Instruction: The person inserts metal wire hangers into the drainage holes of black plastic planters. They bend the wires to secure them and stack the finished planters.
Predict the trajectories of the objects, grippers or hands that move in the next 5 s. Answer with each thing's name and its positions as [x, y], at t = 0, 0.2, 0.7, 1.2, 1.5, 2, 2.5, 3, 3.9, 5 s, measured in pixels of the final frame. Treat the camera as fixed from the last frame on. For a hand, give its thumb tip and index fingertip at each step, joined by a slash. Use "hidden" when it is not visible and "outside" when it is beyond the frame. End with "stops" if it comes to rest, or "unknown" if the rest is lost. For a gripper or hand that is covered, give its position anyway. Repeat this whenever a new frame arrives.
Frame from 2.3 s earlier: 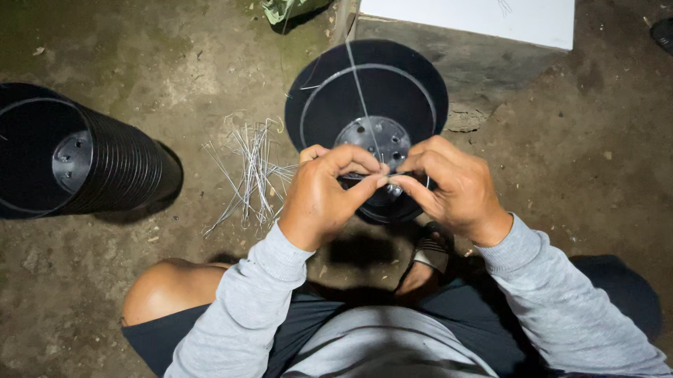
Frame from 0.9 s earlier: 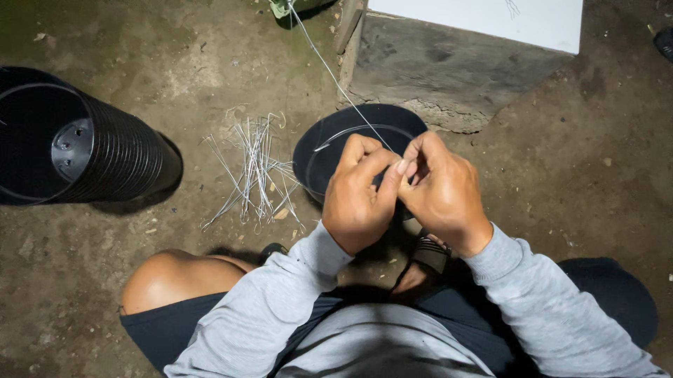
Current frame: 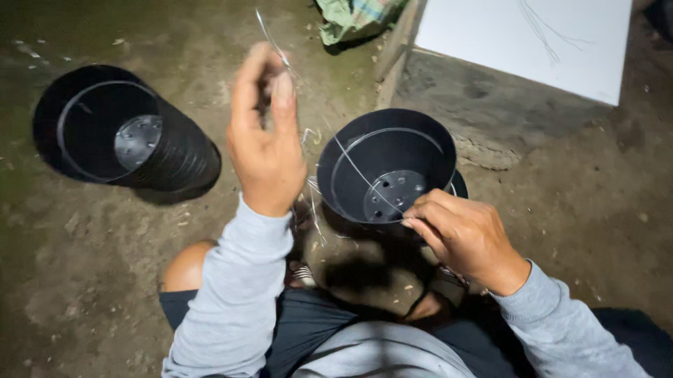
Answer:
black plastic planter: [387, 168] [372, 165] [310, 207] [169, 264] [68, 142] [48, 146] [86, 137] stops
metal wire hanger: [307, 105] [308, 103] [328, 130] [132, 151] outside hidden hidden hidden hidden hidden
metal wire hanger: hidden hidden hidden hidden hidden hidden hidden hidden [326, 193] [373, 184]
left hand: [294, 90]/[279, 65] [290, 86]/[299, 67] [293, 89]/[310, 73] [101, 128]/[128, 86] outside outside outside [9, 133]/[14, 131] [254, 147]/[239, 123] [360, 188]/[374, 165]
right hand: [408, 222]/[413, 216] [399, 220]/[404, 212] [384, 242]/[385, 218] [344, 240]/[320, 231] [226, 198]/[210, 190] [110, 196]/[124, 187] [237, 126]/[240, 120] [321, 221]/[321, 211] [367, 201]/[361, 195] [391, 213]/[371, 195]

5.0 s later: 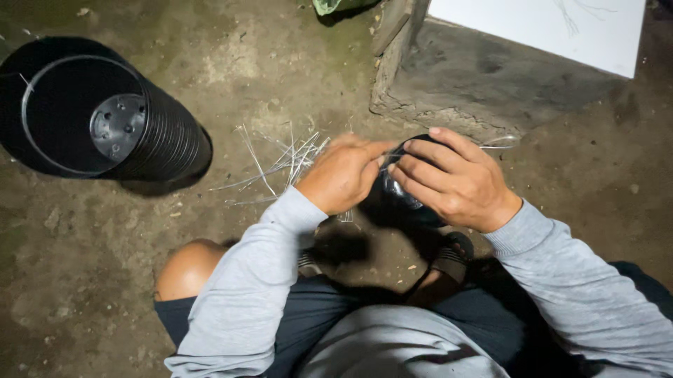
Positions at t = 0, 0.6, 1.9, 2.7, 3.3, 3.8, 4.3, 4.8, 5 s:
metal wire hanger: [394, 155] [309, 83] [313, 116] [352, 121] [404, 157] [414, 161] [417, 164] [422, 175] [429, 172]
left hand: [380, 160]/[394, 136] [318, 85]/[321, 88] [316, 102]/[310, 99] [353, 116]/[355, 98] [403, 166]/[406, 149] [407, 166]/[411, 162] [402, 166]/[401, 166] [402, 174]/[403, 175] [398, 161]/[401, 159]
right hand: [416, 184]/[394, 167] [405, 167]/[403, 147] [374, 172]/[366, 164] [384, 182]/[378, 171] [417, 151]/[412, 153] [448, 123]/[436, 128] [460, 122]/[446, 131] [465, 130]/[453, 141] [474, 127]/[461, 136]

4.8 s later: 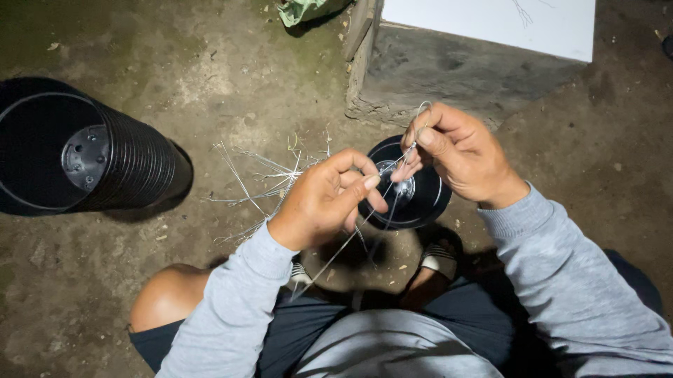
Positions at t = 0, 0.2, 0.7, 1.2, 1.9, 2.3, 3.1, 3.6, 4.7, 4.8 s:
black plastic planter: [404, 185] [404, 185] [404, 185] [404, 185] [404, 185] [404, 185] [392, 175] [395, 155] [387, 164] [380, 163]
metal wire hanger: [389, 181] [396, 178] [420, 162] [417, 154] [323, 75] [366, 88] [405, 134] [445, 84] [399, 87] [390, 101]
left hand: [370, 182]/[372, 182] [363, 170]/[368, 167] [352, 157]/[355, 148] [409, 161]/[416, 137] [304, 73]/[300, 58] [376, 114]/[348, 70] [414, 218]/[410, 219] [418, 196]/[413, 194] [381, 164]/[383, 152] [384, 165]/[385, 152]
right hand: [425, 133]/[416, 145] [433, 129]/[423, 139] [451, 113]/[440, 122] [427, 141]/[424, 142] [366, 232]/[369, 206] [396, 187]/[394, 181] [442, 149]/[434, 147] [437, 147]/[434, 146] [408, 160]/[408, 156] [409, 163]/[410, 159]

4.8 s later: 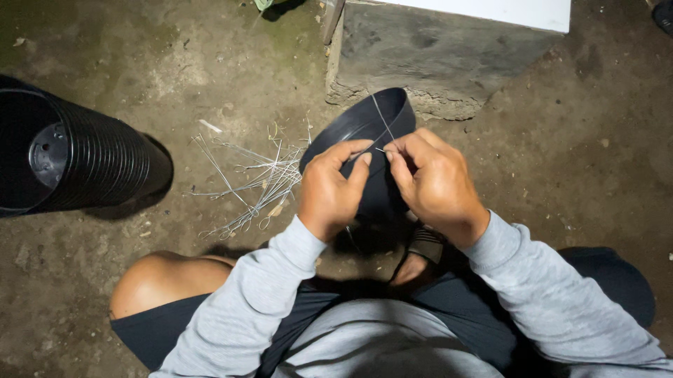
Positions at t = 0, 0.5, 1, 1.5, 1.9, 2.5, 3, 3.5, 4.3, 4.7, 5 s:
black plastic planter: [363, 155] [363, 162] [373, 183] [370, 166] [366, 160] [364, 174] [356, 163] [358, 165] [360, 174] [377, 206] [382, 207]
metal wire hanger: [368, 89] [331, 98] [302, 75] [336, 104] [309, 91] [359, 108] [371, 76] [378, 79] [375, 30] [378, 11] [388, 9]
left hand: [367, 157]/[368, 143] [379, 157]/[377, 142] [379, 164]/[379, 158] [385, 177]/[385, 170] [387, 183]/[388, 179] [385, 168]/[383, 164] [380, 164]/[378, 163] [390, 169]/[388, 165] [380, 164]/[373, 160] [376, 172]/[369, 175] [373, 174]/[366, 178]
right hand: [391, 154]/[392, 150] [389, 165]/[390, 155] [389, 179]/[402, 153] [391, 182]/[407, 172] [392, 188]/[404, 175] [396, 184]/[395, 176] [389, 188]/[392, 185] [385, 174]/[393, 170] [380, 191]/[383, 186] [456, 99]/[514, 53] [477, 77]/[495, 70]

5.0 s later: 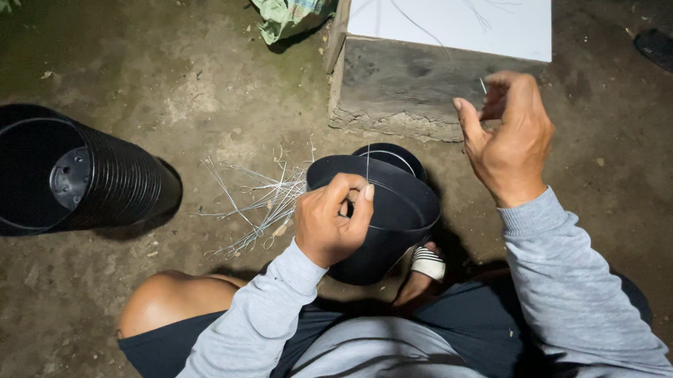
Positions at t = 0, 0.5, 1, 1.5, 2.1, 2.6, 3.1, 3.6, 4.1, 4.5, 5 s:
black plastic planter: [376, 215] [376, 217] [340, 211] [344, 233] [348, 234] [349, 235] [357, 236] [388, 203] [379, 204] [378, 207] [368, 205]
metal wire hanger: [379, 42] [415, 38] [296, 41] [325, 29] [335, 37] [361, 28] [328, 30] [355, 63] [322, 97] [312, 97] [309, 98]
left hand: [369, 186]/[363, 190] [352, 178]/[347, 182] [221, 131]/[254, 153] [279, 149]/[288, 174] [291, 152]/[292, 177] [276, 142]/[286, 169] [270, 139]/[290, 157] [372, 199]/[374, 187] [354, 180]/[357, 175] [354, 183]/[357, 176] [357, 182]/[357, 169]
right hand: [462, 99]/[478, 93] [465, 110]/[466, 108] [441, 132]/[444, 131] [416, 137]/[443, 87] [441, 119]/[451, 98] [456, 118]/[468, 123] [425, 137]/[421, 142] [428, 119]/[434, 124] [402, 162]/[398, 160] [386, 174]/[381, 171] [378, 179]/[376, 174]

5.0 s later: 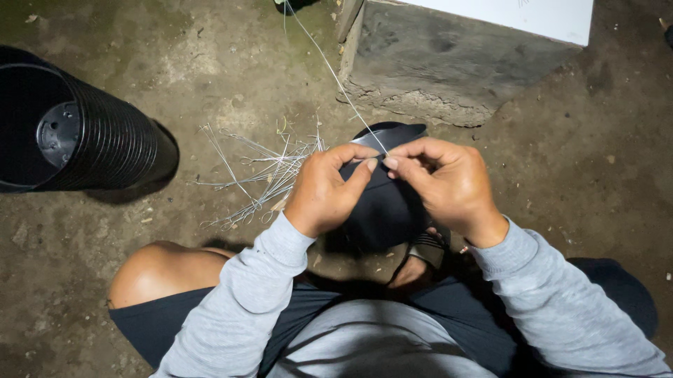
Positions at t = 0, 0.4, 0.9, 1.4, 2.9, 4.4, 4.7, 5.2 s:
black plastic planter: [382, 189] [372, 177] [374, 131] [374, 186] [362, 195] [280, 177] [209, 239] outside
metal wire hanger: [328, 65] [343, 55] [340, 66] [340, 65] [327, 53] [274, 123] [202, 164] outside
left hand: [373, 164]/[373, 150] [374, 166]/[376, 147] [376, 181]/[380, 176] [378, 175]/[375, 165] [384, 170]/[380, 166] [230, 71]/[266, 69] [171, 93]/[231, 88] unknown
right hand: [394, 162]/[393, 156] [388, 166]/[406, 146] [385, 184]/[405, 176] [387, 187]/[390, 168] [392, 191]/[389, 181] [352, 226]/[345, 183] [338, 225]/[312, 183] [189, 200]/[168, 193]

